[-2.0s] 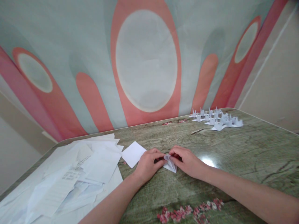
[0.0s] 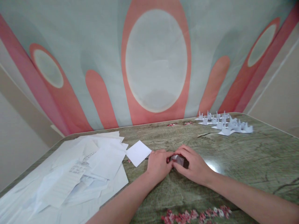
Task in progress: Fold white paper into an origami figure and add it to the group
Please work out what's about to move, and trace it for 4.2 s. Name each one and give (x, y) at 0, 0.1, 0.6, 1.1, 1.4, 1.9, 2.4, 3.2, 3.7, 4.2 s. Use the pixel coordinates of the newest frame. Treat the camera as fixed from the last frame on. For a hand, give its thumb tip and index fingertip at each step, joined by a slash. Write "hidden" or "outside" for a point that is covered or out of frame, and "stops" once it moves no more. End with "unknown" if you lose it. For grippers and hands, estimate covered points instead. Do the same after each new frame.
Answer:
left hand: (172, 162)/(175, 159) (173, 161)/(175, 159) (173, 159)/(175, 159) (172, 159)/(172, 164) (173, 161)/(172, 163) (172, 160)/(173, 161) (171, 160)/(170, 162) stops
right hand: (177, 162)/(174, 158) (176, 160)/(174, 158) (177, 158)/(175, 158) (177, 158)/(174, 159) (177, 159)/(175, 160) (177, 160)/(175, 162) (177, 161)/(175, 163) (177, 165)/(178, 170) (183, 158)/(174, 160) (181, 158)/(173, 161)

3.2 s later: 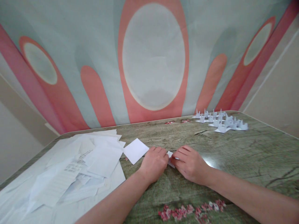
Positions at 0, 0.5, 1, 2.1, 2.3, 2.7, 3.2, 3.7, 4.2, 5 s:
left hand: (166, 159)/(165, 161) (166, 159)/(166, 160) (167, 160)/(166, 161) (171, 163)/(171, 164) (172, 164)/(172, 165) (176, 173)/(175, 169) (182, 185)/(178, 170) (184, 183)/(179, 166) (183, 183)/(177, 166) (177, 175)/(175, 168)
right hand: (174, 162)/(175, 167) (180, 155)/(171, 157) (178, 156)/(170, 158) (178, 157)/(171, 160) (177, 157)/(171, 159) (176, 158)/(170, 159) (177, 157)/(170, 158) (178, 157)/(170, 157) (175, 158)/(176, 155) (177, 155)/(175, 155)

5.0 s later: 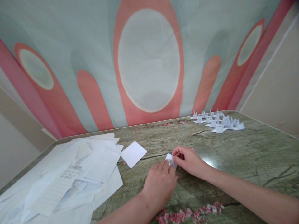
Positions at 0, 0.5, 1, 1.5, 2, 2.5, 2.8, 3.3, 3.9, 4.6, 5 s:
partly folded white origami paper: (171, 161) (170, 158) (168, 155) (167, 154) (168, 153) (168, 153) (167, 151) (166, 154) (169, 152) (171, 158) (171, 158)
left hand: (175, 178)/(173, 170) (167, 157)/(164, 150) (166, 155)/(163, 149) (166, 153)/(162, 149) (168, 155)/(164, 150) (168, 156)/(163, 151) (165, 151)/(163, 150) (166, 153)/(165, 154) (168, 158)/(167, 148) (172, 168)/(171, 156) (170, 167)/(171, 156)
right hand: (174, 157)/(173, 157) (173, 154)/(173, 151) (168, 160)/(174, 166) (170, 158)/(172, 163) (170, 159)/(173, 165) (171, 158)/(172, 163) (170, 156)/(174, 161) (171, 157)/(175, 163) (175, 155)/(174, 157) (181, 152)/(177, 152) (180, 154)/(182, 153)

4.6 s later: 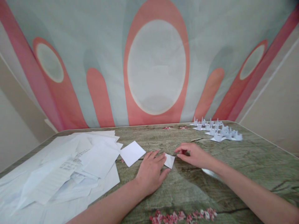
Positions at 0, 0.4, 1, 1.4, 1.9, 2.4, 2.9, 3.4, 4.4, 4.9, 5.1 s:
right hand: (180, 155)/(176, 155) (178, 158)/(180, 157) (177, 158)/(180, 158) (178, 159)/(179, 158) (177, 160)/(179, 160) (175, 162)/(171, 158) (174, 161)/(171, 163) (173, 159)/(171, 160) (173, 158)/(168, 157) stops

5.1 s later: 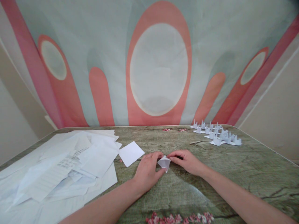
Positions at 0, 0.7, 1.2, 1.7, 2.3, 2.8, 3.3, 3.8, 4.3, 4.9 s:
left hand: (165, 171)/(164, 158) (164, 170)/(165, 157) (164, 171)/(163, 151) (164, 171)/(164, 151) (167, 168)/(165, 153) (166, 161)/(168, 157) (165, 160)/(168, 157) (167, 161)/(170, 159) (168, 164)/(170, 160) (166, 165)/(170, 163)
right hand: (171, 159)/(166, 159) (168, 159)/(166, 159) (167, 160)/(166, 159) (167, 161)/(165, 159) (168, 162)/(165, 160) (167, 162)/(166, 160) (168, 161)/(167, 160) (169, 161)/(168, 162) (170, 161)/(171, 164) (170, 162)/(170, 164)

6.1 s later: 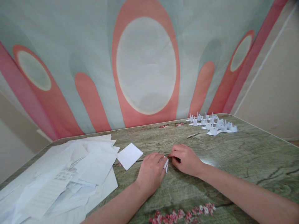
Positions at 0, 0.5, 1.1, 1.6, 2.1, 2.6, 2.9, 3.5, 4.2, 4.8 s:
left hand: (165, 167)/(169, 162) (167, 168)/(169, 161) (170, 172)/(170, 162) (171, 173)/(169, 165) (171, 174)/(170, 165) (173, 177)/(171, 166) (171, 175)/(171, 164) (175, 182)/(171, 167) (174, 189)/(171, 169) (174, 192)/(170, 170)
right hand: (174, 158)/(170, 159) (174, 158)/(170, 160) (175, 160)/(169, 162) (170, 159)/(170, 161) (168, 159)/(167, 158) (169, 157)/(168, 158) (169, 158)/(167, 158) (170, 157)/(167, 157) (169, 157)/(168, 158) (168, 160)/(166, 158)

